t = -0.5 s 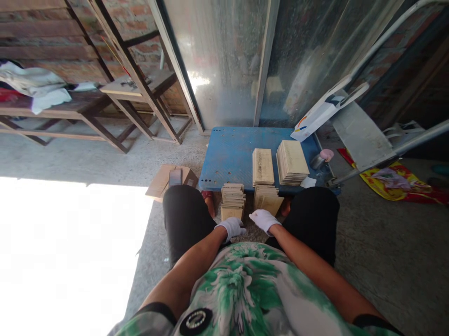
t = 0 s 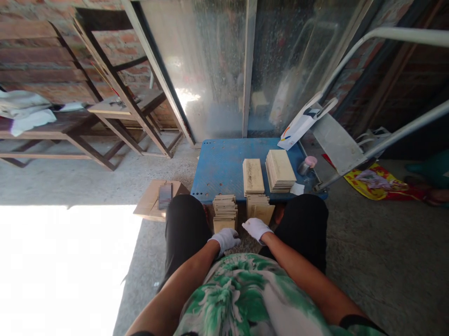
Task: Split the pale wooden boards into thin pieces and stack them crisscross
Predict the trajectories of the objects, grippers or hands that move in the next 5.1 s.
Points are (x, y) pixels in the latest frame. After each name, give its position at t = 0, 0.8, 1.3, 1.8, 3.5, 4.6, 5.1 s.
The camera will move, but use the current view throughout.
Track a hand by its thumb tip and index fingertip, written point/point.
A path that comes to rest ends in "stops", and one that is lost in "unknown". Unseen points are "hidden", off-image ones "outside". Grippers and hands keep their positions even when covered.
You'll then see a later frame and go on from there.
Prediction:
pale wooden board with dark stains: (253, 175) (253, 175) (253, 175) (253, 175) (254, 174) (241, 163) (249, 172)
left hand: (239, 242)/(238, 240) (245, 243)/(244, 240) (251, 240)/(252, 235) (242, 194)/(243, 192) (251, 186)/(249, 177) (238, 157)/(241, 156) (250, 166)/(251, 167)
right hand: (243, 225)/(246, 230) (245, 227)/(250, 235) (245, 221)/(247, 230) (263, 181)/(265, 187) (259, 176)/(261, 180) (247, 162)/(246, 166) (254, 157)/(254, 158)

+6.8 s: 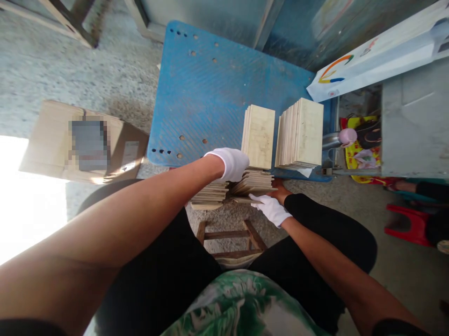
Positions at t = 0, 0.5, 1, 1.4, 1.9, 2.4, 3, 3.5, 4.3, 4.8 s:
pale wooden board: (260, 136) (260, 136) (260, 136) (260, 136) (260, 136) (262, 134) (261, 128) (261, 122) (285, 141) (300, 154)
left hand: (237, 180)/(243, 175) (239, 176)/(242, 172) (247, 175)/(252, 162) (248, 175)/(249, 160) (252, 175)/(252, 161) (257, 172)/(255, 154) (257, 167)/(254, 152) (252, 125)/(245, 123) (279, 146)/(273, 142) (285, 168)/(284, 163)
right hand: (252, 205)/(250, 196) (261, 189)/(258, 189) (267, 158)/(266, 164) (267, 158)/(267, 166) (265, 157)/(263, 164) (264, 156)/(263, 163) (262, 145)/(263, 154) (271, 142)/(265, 146) (306, 130)/(293, 135) (312, 156)/(301, 155)

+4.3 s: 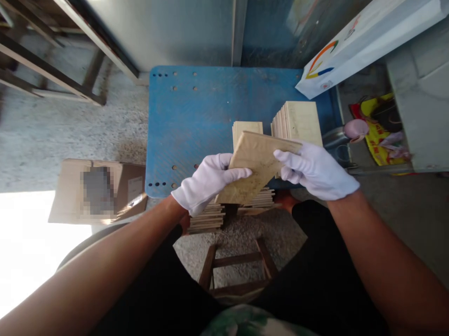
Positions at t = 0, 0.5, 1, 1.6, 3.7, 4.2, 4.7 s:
pale wooden board: (256, 168) (275, 182) (260, 228) (248, 220) (258, 214) stops
pale wooden board: (248, 128) (248, 128) (248, 128) (248, 128) (247, 150) (246, 146) (233, 154)
left hand: (253, 173)/(249, 167) (265, 197)/(267, 188) (234, 227)/(245, 212) (224, 215)/(231, 206) (244, 183)/(246, 170) unknown
right hand: (274, 154)/(269, 154) (289, 183)/(284, 177) (277, 233)/(272, 219) (259, 222)/(258, 215) unknown

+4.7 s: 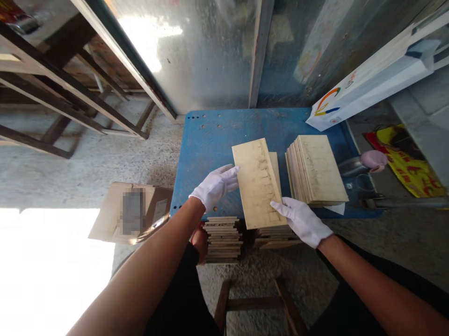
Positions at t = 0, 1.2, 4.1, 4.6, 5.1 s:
pale wooden board: (258, 184) (318, 234) (275, 246) stops
pale wooden board: (275, 171) (275, 171) (275, 171) (268, 178) (264, 180)
left hand: (242, 169)/(240, 165) (301, 242)/(301, 242) (259, 207)/(266, 198) unknown

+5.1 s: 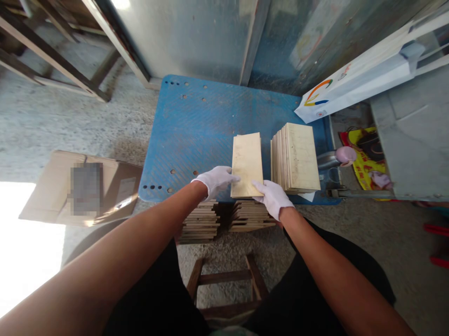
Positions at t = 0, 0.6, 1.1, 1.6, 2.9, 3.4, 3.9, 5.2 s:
pale wooden board: (247, 165) (224, 179) (204, 191) (238, 248) (245, 227) stops
left hand: (240, 179)/(238, 173) (208, 140)/(211, 139) unknown
right hand: (250, 182)/(254, 185) (240, 210)/(238, 208) (242, 228)/(244, 221) (276, 202)/(274, 195) (300, 188)/(291, 178) unknown

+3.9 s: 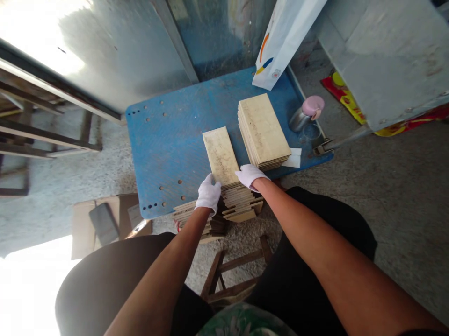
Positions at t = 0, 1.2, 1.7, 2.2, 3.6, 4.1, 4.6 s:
pale wooden board: (222, 156) (215, 162) (182, 197) hidden (246, 215) (241, 218) (241, 218)
left hand: (220, 184)/(219, 175) (212, 179)/(212, 179) (136, 174)/(140, 162) unknown
right hand: (235, 174)/(240, 175) (214, 167)/(224, 173) (209, 210)/(211, 204) (215, 201)/(219, 192) (229, 156)/(235, 166) unknown

